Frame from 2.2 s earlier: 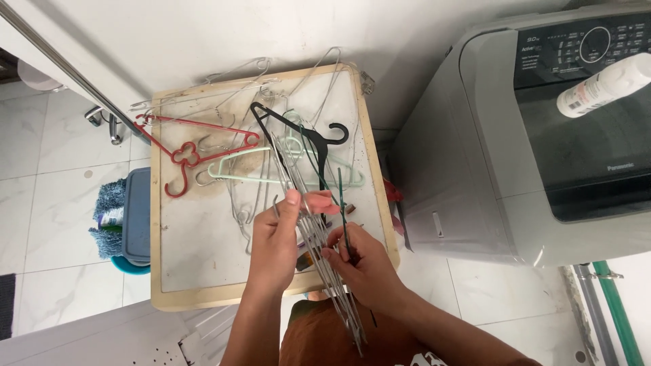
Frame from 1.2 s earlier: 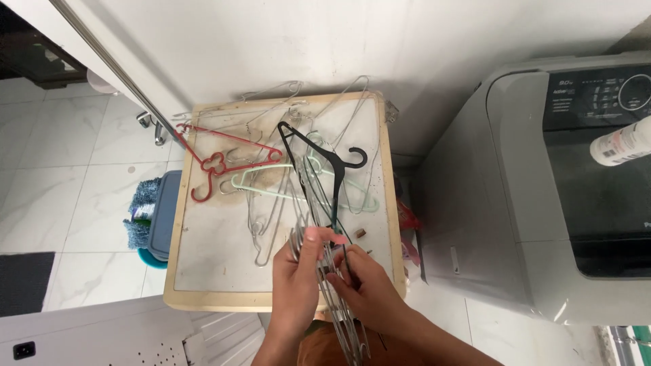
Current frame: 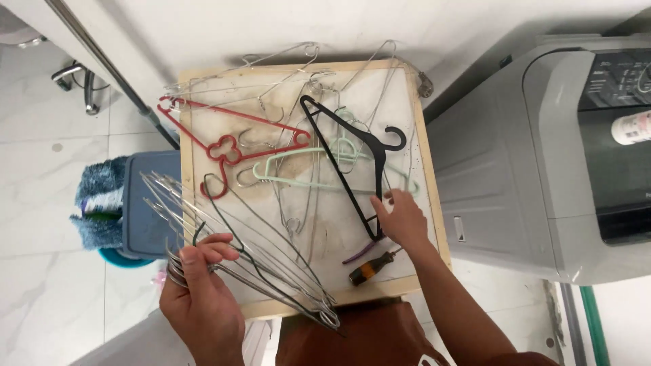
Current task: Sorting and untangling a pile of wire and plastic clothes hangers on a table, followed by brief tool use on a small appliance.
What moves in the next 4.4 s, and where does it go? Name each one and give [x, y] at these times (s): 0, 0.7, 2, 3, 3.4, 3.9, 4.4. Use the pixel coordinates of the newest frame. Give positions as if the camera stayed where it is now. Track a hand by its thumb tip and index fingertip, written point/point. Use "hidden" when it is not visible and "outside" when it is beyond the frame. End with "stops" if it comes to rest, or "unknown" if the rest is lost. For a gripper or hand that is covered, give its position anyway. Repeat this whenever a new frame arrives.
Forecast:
bunch of silver wire hangers: [239, 254] [281, 261] [154, 299] [160, 282] [190, 279] [174, 246] [180, 222]
dark green wire hanger: [259, 254] [301, 252] [186, 303] hidden hidden hidden [212, 232]
black plastic hanger: [361, 163] [320, 188] [160, 263] [161, 259] [185, 246] [167, 212] [168, 183]
red plastic hanger: [230, 137] [230, 137] [230, 137] [182, 243] [201, 234] [193, 213] [201, 190]
left hand: [182, 249]/[218, 258] [244, 230]/[271, 229] [113, 283]/[139, 279] [123, 269]/[142, 260] [133, 280]/[165, 252] [128, 243]/[154, 222] [148, 219]/[170, 206]
right hand: [373, 197]/[385, 198] [356, 253]/[357, 244] [261, 163]/[258, 155] [242, 276]/[221, 268] [248, 277]/[235, 271] [239, 243]/[223, 234] [246, 223]/[232, 216]

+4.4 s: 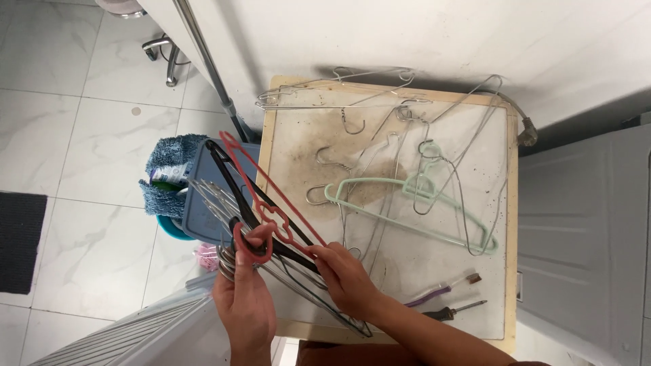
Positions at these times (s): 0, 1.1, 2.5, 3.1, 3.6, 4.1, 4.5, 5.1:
bunch of silver wire hangers: [267, 262] [247, 285] outside outside [270, 349] [210, 321] [255, 329] [292, 335]
dark green wire hanger: [295, 280] [273, 298] hidden hidden [282, 351] [238, 329] hidden hidden
black plastic hanger: [264, 224] [246, 245] [311, 334] [332, 349] [280, 296] [227, 279] [249, 276] [283, 246]
red plastic hanger: [275, 208] [267, 240] [317, 295] [336, 302] [286, 265] [235, 251] [262, 245] [297, 230]
white wire hanger: [341, 104] [338, 81] [374, 344] [371, 318] [301, 295] [261, 274] [287, 268] [309, 289]
silver wire hanger: [346, 85] [346, 85] [346, 85] [346, 85] [346, 85] [341, 114] [360, 226] [315, 285]
left hand: [239, 254]/[259, 242] [220, 262]/[239, 259] [265, 299]/[290, 305] [279, 304]/[299, 310] [204, 293]/[224, 299] [163, 293]/[178, 286] [248, 282]/[265, 283] [276, 298]/[272, 285]
right hand: [319, 262]/[306, 251] [389, 92]/[399, 107] outside/[443, 341] [408, 309]/[409, 277] [369, 149]/[363, 141] [378, 115]/[382, 112] [350, 244]/[356, 247] [295, 335]/[284, 320]

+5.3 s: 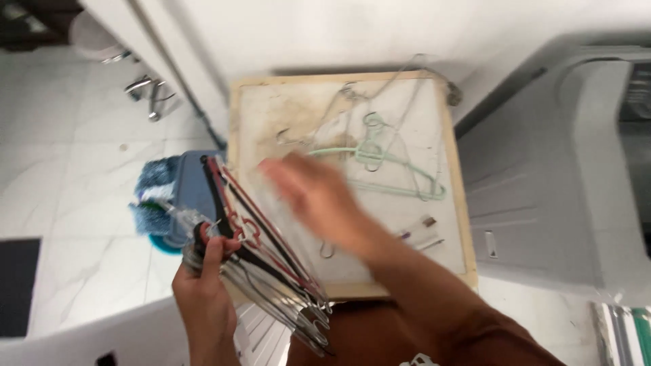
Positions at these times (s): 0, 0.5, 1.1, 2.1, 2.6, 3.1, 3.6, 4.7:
bunch of silver wire hangers: [249, 285] [248, 294] [234, 278] [228, 279] [223, 286] [224, 292] [226, 291] [248, 261]
dark green wire hanger: hidden hidden [257, 287] [246, 287] [245, 293] [243, 300] [244, 293] hidden
black plastic hanger: [242, 239] [210, 209] [225, 234] [213, 240] [217, 247] [218, 254] [222, 248] [239, 221]
red plastic hanger: [254, 229] [223, 209] [231, 224] [223, 229] [227, 239] [227, 242] [229, 234] [242, 210]
white wire hanger: [273, 239] [262, 235] [249, 231] [237, 230] [241, 240] [240, 244] [241, 238] hidden
silver wire hanger: [267, 232] [257, 243] [242, 215] [230, 217] [234, 227] [233, 233] [233, 227] hidden
pair of silver wire hangers: [405, 127] [405, 127] [405, 127] [407, 162] [394, 154] [396, 150] [406, 130] [280, 201]
left hand: [214, 240]/[212, 233] [219, 247]/[219, 241] [192, 254]/[184, 243] [183, 257]/[185, 252] [187, 263]/[189, 255] [186, 270]/[189, 263] [193, 258]/[200, 248] [245, 234]/[254, 224]
right hand: [275, 182]/[263, 168] [226, 251]/[217, 249] [313, 196]/[287, 189] [411, 185]/[409, 181] [377, 173]/[374, 166] [393, 166]/[393, 163] [418, 145]/[420, 158] [299, 234]/[288, 235]

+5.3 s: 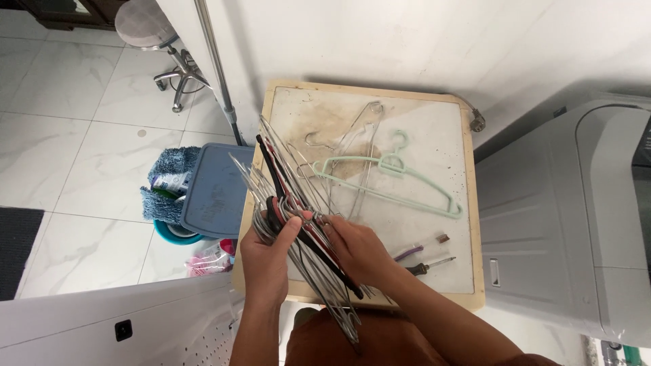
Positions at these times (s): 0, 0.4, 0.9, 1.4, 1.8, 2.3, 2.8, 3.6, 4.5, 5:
bunch of silver wire hangers: [290, 244] [286, 252] [293, 251] [287, 254] [287, 254] [297, 250] [289, 258] [263, 242] [256, 223] [260, 241]
black plastic hanger: [295, 219] [297, 225] [308, 222] [309, 225] [311, 222] [323, 215] [325, 208] [303, 184] [258, 165] [248, 207]
red plastic hanger: [297, 208] [298, 210] [310, 208] [318, 214] [319, 214] [332, 207] [328, 199] [306, 170] [264, 160] [252, 197]
pair of silver wire hangers: [320, 208] [320, 216] [326, 215] [335, 217] [338, 205] [341, 210] [341, 213] [326, 182] [282, 161] [262, 191]
mint green plastic hanger: [389, 180] [389, 180] [389, 180] [389, 180] [389, 180] [389, 180] [389, 180] [389, 180] [301, 176] [275, 188]
left hand: [297, 218]/[298, 209] [295, 215]/[292, 208] [306, 214]/[297, 207] [294, 216]/[300, 215] [289, 219]/[285, 212] [299, 222]/[303, 216] [286, 223]/[279, 220] [258, 215]/[246, 212] [255, 194]/[252, 192] [270, 201]/[260, 201]
right hand: [328, 229]/[323, 233] [336, 223]/[327, 215] [323, 233]/[314, 221] [325, 225]/[315, 238] [336, 226]/[324, 226] [328, 228]/[323, 235] [292, 259]/[301, 248] [307, 221]/[296, 225] [328, 218]/[323, 197] [313, 233]/[306, 212]

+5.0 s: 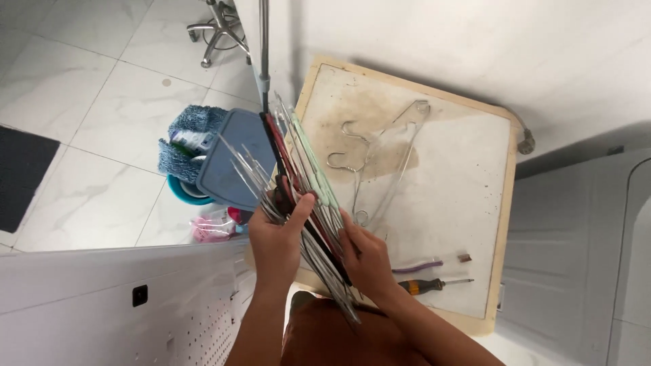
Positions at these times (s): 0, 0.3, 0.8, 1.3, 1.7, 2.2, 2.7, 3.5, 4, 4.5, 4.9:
bunch of silver wire hangers: [290, 232] [286, 229] [221, 157] [231, 139] [252, 161] [251, 155] [261, 150] [264, 150] [272, 156] [270, 150] [275, 155]
black plastic hanger: [297, 203] [293, 213] [248, 141] [220, 98] [247, 126] [241, 122] [251, 119] [258, 115] [272, 141] [271, 144] [277, 152]
red plastic hanger: [302, 193] [300, 202] [254, 135] [226, 88] [249, 121] [245, 117] [257, 117] [263, 112] [275, 136] [274, 139] [281, 150]
pair of silver wire hangers: [313, 188] [308, 198] [266, 134] [230, 101] [251, 128] [248, 120] [258, 118] [264, 114] [276, 139] [276, 141] [282, 152]
mint green plastic hanger: [320, 183] [311, 195] [270, 131] [245, 114] [260, 144] [265, 130] [269, 124] [268, 115] [276, 139] [275, 142] [281, 153]
left hand: [312, 196]/[299, 192] [328, 190]/[307, 188] [230, 95]/[211, 110] [219, 108]/[219, 109] [219, 147]/[226, 143] [223, 138]/[222, 140] [229, 130]/[235, 131] [219, 145]/[222, 147] [264, 166]/[247, 163] [266, 163]/[250, 162] [270, 171]/[253, 163]
right hand: [342, 233]/[339, 210] [330, 237]/[327, 212] [268, 178]/[269, 156] [251, 175]/[248, 159] [261, 167]/[265, 168] [261, 167]/[267, 172] [261, 164]/[265, 165] [264, 164]/[267, 164] [264, 161]/[267, 162] stops

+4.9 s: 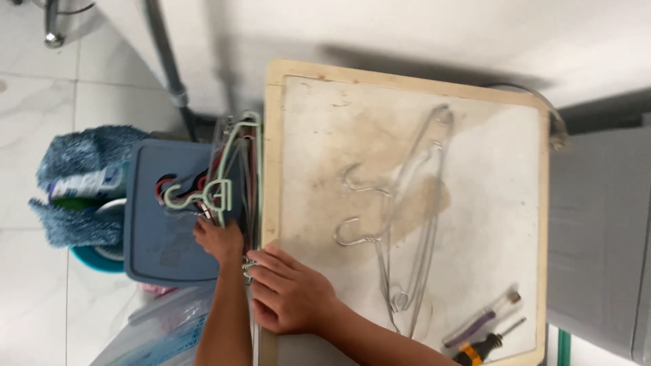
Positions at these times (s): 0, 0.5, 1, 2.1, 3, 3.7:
bunch of silver wire hangers: [226, 193] [233, 219] [233, 219] [233, 219] [233, 219] hidden
black plastic hanger: [229, 191] [234, 215] [234, 215] [234, 215] [234, 215] hidden
red plastic hanger: [234, 188] [241, 212] [241, 212] [241, 212] [241, 212] hidden
pair of silver wire hangers: [236, 191] [245, 209] [245, 209] [245, 209] [245, 209] hidden
mint green plastic hanger: [236, 195] [251, 223] [251, 223] [251, 223] [251, 223] hidden
pair of notched silver wire hangers: [409, 219] [409, 219] [419, 234] [157, 240] [266, 239] hidden
left hand: [228, 222]/[198, 217] [245, 269]/[252, 272] [401, 294]/[390, 298] [165, 285]/[171, 280] [433, 237]/[428, 201] [505, 342]/[502, 335]
right hand: [255, 295]/[256, 290] [435, 252]/[431, 248] [419, 272]/[426, 287] [332, 316]/[333, 307] outside/[530, 349] outside

